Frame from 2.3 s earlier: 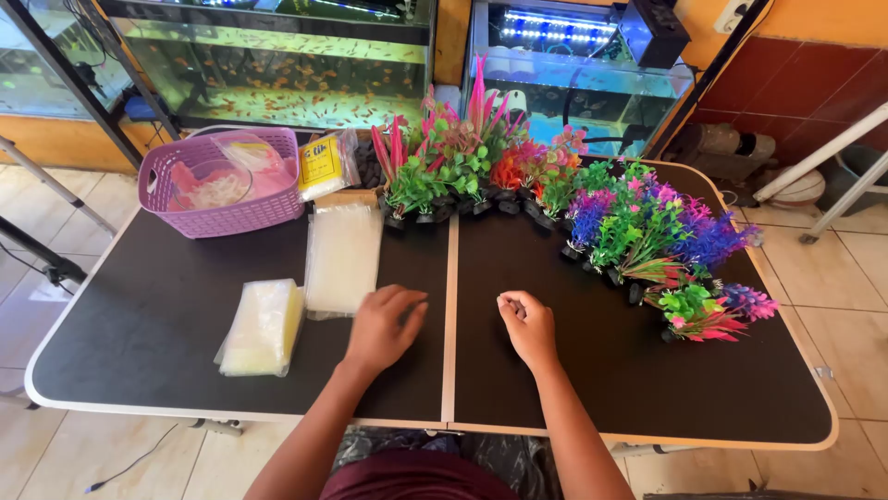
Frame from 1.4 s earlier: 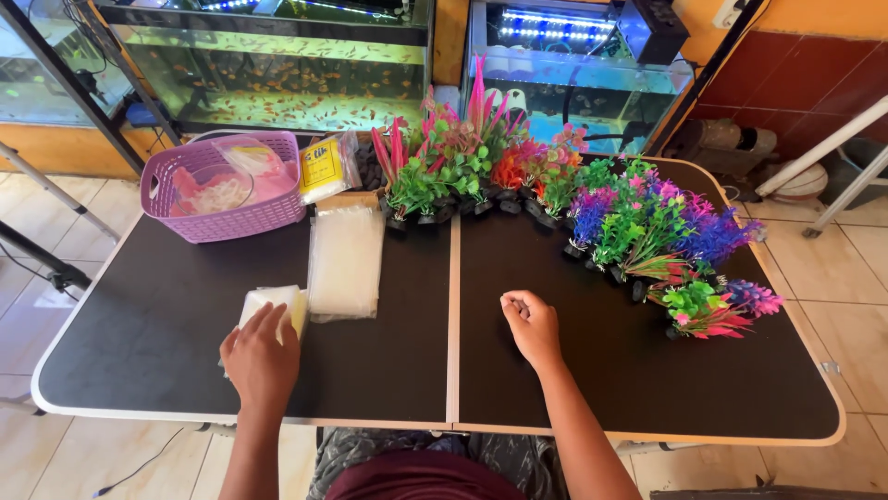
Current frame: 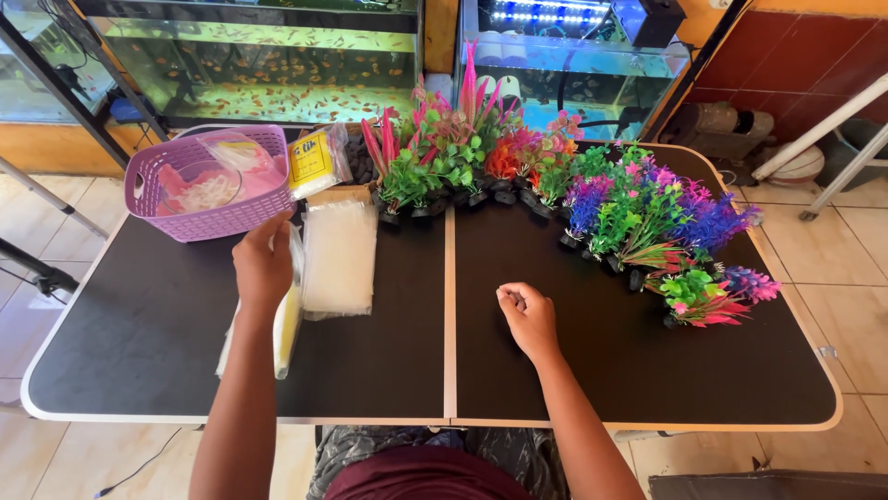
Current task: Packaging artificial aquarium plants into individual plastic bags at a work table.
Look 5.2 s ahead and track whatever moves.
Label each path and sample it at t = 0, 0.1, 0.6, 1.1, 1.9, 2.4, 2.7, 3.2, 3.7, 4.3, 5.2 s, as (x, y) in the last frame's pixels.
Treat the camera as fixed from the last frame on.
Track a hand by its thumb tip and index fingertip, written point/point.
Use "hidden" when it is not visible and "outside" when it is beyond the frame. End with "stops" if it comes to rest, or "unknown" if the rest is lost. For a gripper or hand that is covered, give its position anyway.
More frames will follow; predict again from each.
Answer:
narrow clear plastic bag: (293, 257) (296, 250) (374, 288) (477, 301) (495, 307) (486, 274) (476, 273) (460, 288) (426, 297) (430, 326) (435, 311)
left hand: (281, 225)/(289, 212) (286, 219)/(292, 207) (410, 293)/(426, 290) (477, 273)/(463, 238) (484, 344)/(477, 305) (446, 323)/(454, 318) (466, 327)/(456, 302) (473, 344)/(479, 350) (368, 294)/(369, 300) (361, 308)/(358, 303) (355, 305)/(354, 303)
right hand: (502, 295)/(501, 291) (502, 295)/(501, 290) (487, 302)/(493, 290) (467, 320)/(475, 321) (499, 291)/(507, 265) (486, 302)/(526, 256) (479, 315)/(465, 309) (467, 327)/(462, 303) (482, 306)/(486, 303) (485, 303)/(491, 291) (505, 305)/(510, 288)

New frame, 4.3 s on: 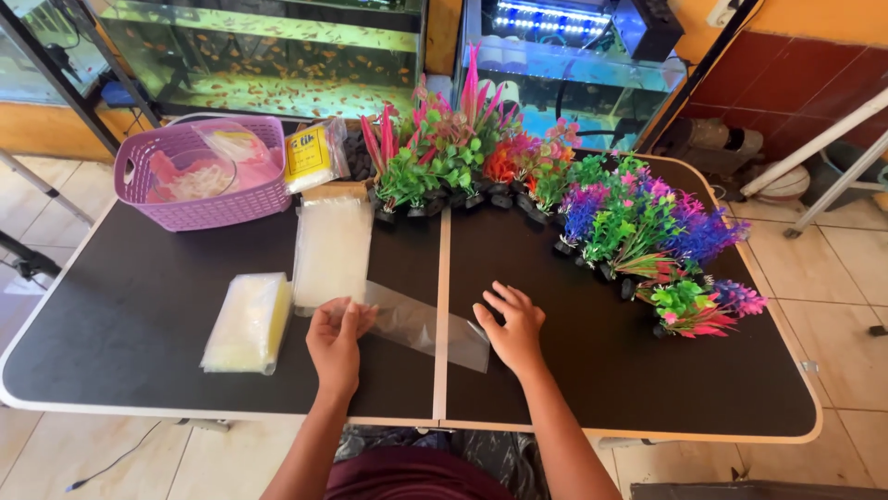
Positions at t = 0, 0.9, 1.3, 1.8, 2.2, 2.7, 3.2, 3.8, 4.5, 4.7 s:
narrow clear plastic bag: (420, 326) (427, 312) (426, 310) (431, 320) (435, 314) (438, 311) (440, 311) (426, 307) (448, 300) (441, 288)
left hand: (352, 306)/(349, 301) (346, 303)/(345, 301) (345, 306)/(341, 298) (374, 314)/(372, 303) (366, 314)/(365, 301) (367, 314)/(367, 302) (366, 312)/(365, 302) (416, 343)/(421, 349) (458, 362)/(457, 362) (442, 346)/(442, 347)
right hand: (477, 306)/(483, 294) (496, 308)/(502, 293) (509, 297)/(510, 289) (484, 315)/(486, 292) (499, 310)/(503, 290) (506, 305)/(520, 286) (514, 301)/(526, 288) (503, 305)/(491, 299) (472, 324)/(478, 303) (448, 357)/(454, 336)

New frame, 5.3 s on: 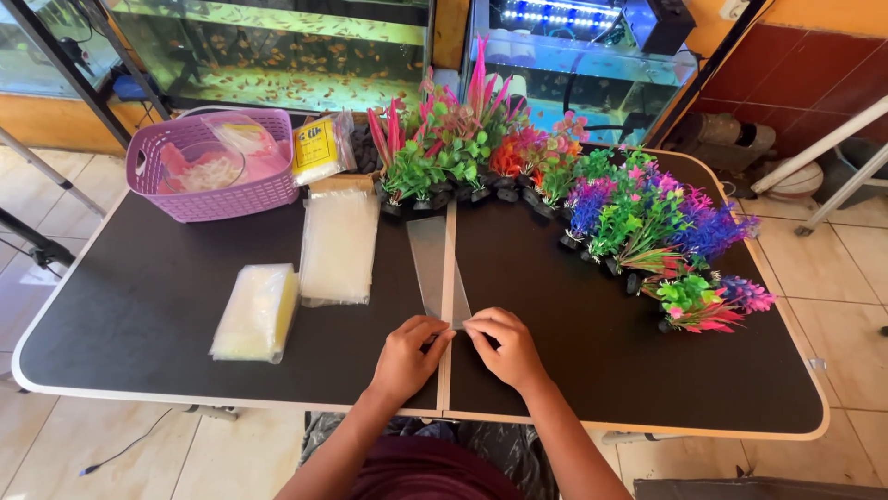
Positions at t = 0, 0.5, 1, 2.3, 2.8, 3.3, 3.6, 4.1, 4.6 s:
narrow clear plastic bag: (438, 274) (449, 273) (453, 273) (437, 285) (428, 318) (421, 319) (411, 307) (424, 312) (422, 314)
left hand: (452, 334)/(450, 327) (445, 338)/(450, 330) (445, 335)/(449, 331) (436, 317)/(431, 309) (417, 306)/(410, 301) (397, 299)/(384, 286) (381, 296)/(355, 280) (412, 300)/(372, 283) (402, 301)/(376, 284)
right hand: (470, 328)/(463, 327) (474, 327)/(467, 326) (466, 327)/(459, 324) (467, 332)/(476, 302) (471, 340)/(456, 325) (461, 356)/(465, 318) (472, 346)/(473, 313) (505, 324)/(479, 312) (482, 338)/(483, 311)

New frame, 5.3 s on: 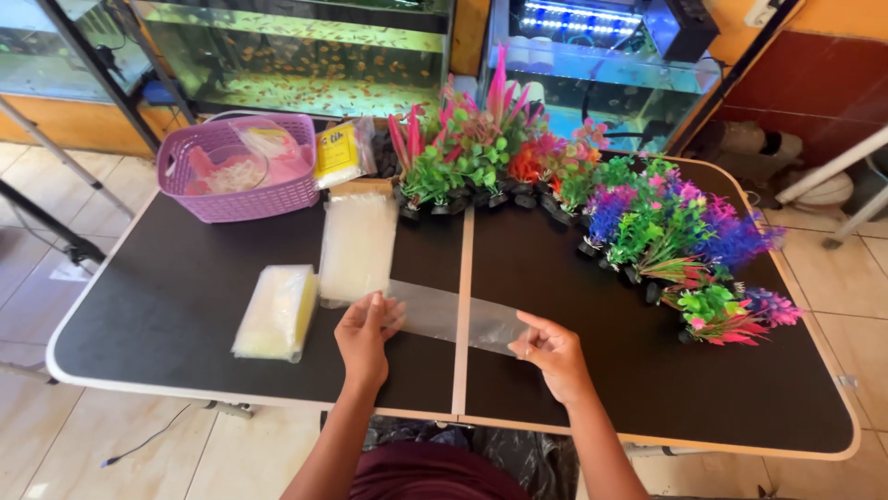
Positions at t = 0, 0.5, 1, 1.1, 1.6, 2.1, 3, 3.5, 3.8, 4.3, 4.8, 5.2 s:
narrow clear plastic bag: (452, 317) (466, 321) (464, 325) (466, 326) (459, 326) (437, 332) (428, 329) stops
small pink and green spiky artificial plant: (723, 332) (723, 332) (723, 332) (723, 332) (723, 332) (723, 332) (713, 325) (586, 319) (562, 323) (561, 321) (542, 325) (528, 325)
left hand: (378, 297)/(381, 298) (383, 302)/(389, 308) (398, 306)/(390, 301) (392, 306)/(389, 303) (437, 321)/(407, 282) (498, 371)/(506, 320) (493, 359)/(494, 322) (494, 356)/(494, 321) (492, 359)/(495, 318) (493, 349)/(494, 310) (494, 349)/(494, 314) (501, 335)/(497, 309)
right hand: (512, 348)/(519, 313) (529, 349)/(534, 314) (528, 353)/(532, 317) (528, 354)/(532, 318) (518, 358)/(525, 325) (510, 356)/(516, 328) (672, 323)/(699, 332) (556, 324)/(584, 313) (542, 326)/(558, 306) (547, 323)/(558, 313) (528, 327)/(541, 317) (527, 327)/(539, 307)

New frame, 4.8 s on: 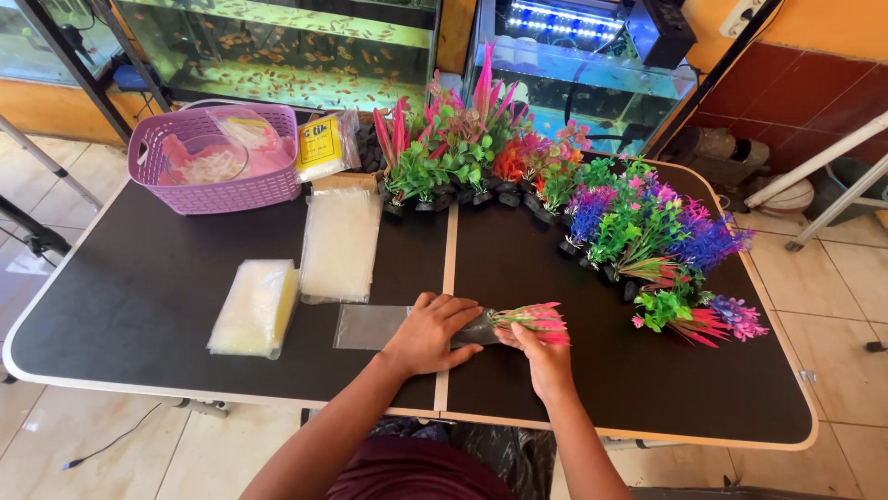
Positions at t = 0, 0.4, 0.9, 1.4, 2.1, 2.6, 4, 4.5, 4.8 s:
narrow clear plastic bag: (412, 326) (414, 322) (415, 322) (415, 321) (415, 322) (420, 325) (468, 325) (466, 315) (466, 326)
small pink and green spiky artificial plant: (526, 324) (512, 324) (505, 328) (497, 328) (486, 327) (480, 332) (487, 313) (463, 301) (465, 307)
left hand: (478, 348)/(478, 313) (485, 334)/(481, 308) (486, 343)/(485, 313) (478, 335)/(482, 311) (482, 333)/(483, 311) (487, 338)/(491, 320) (479, 289)/(505, 289) (439, 258)/(467, 248) (442, 258)/(470, 243)
right hand: (512, 326)/(524, 316) (510, 326)/(523, 306) (504, 331)/(512, 319) (502, 333)/(516, 308) (506, 327)/(510, 322) (496, 336)/(507, 328) (503, 354)/(517, 309) (481, 357)/(481, 368) (486, 354)/(482, 337)

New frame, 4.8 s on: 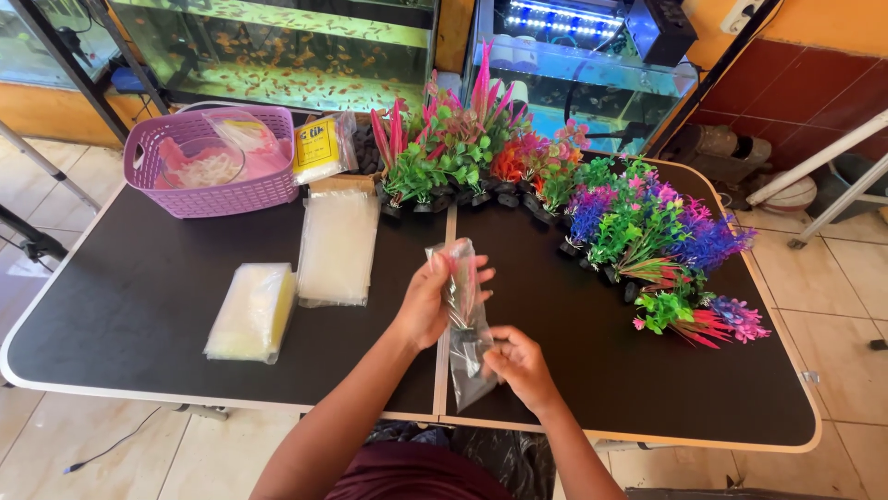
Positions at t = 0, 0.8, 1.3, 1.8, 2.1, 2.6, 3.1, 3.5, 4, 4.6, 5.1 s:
narrow clear plastic bag: (465, 326) (471, 342) (474, 340) (475, 325) (476, 335) (468, 346) (492, 323) (505, 297) (502, 311) (486, 334) (474, 320)
small pink and green spiky artificial plant: (463, 308) (474, 321) (470, 325) (475, 317) (478, 327) (472, 329) (492, 320) (487, 332) (480, 330) (470, 342) (451, 324)
left hand: (439, 258)/(469, 243) (483, 262)/(504, 265) (481, 286)/(488, 296) (501, 286)/(493, 312) (507, 303)/(508, 300) (489, 299)/(484, 317) (499, 358)/(507, 319) (497, 370)/(499, 348) (487, 368)/(478, 358) (461, 375)/(458, 354) (425, 328)/(415, 303)
right hand: (485, 355)/(481, 338) (465, 365)/(476, 316) (466, 358)/(469, 329) (467, 360)/(480, 313) (471, 360)/(483, 310) (486, 307)/(486, 299) (510, 270)/(506, 261) (548, 233)/(548, 228) (491, 302)/(492, 289) (545, 271)/(533, 270) (551, 301)/(551, 297)

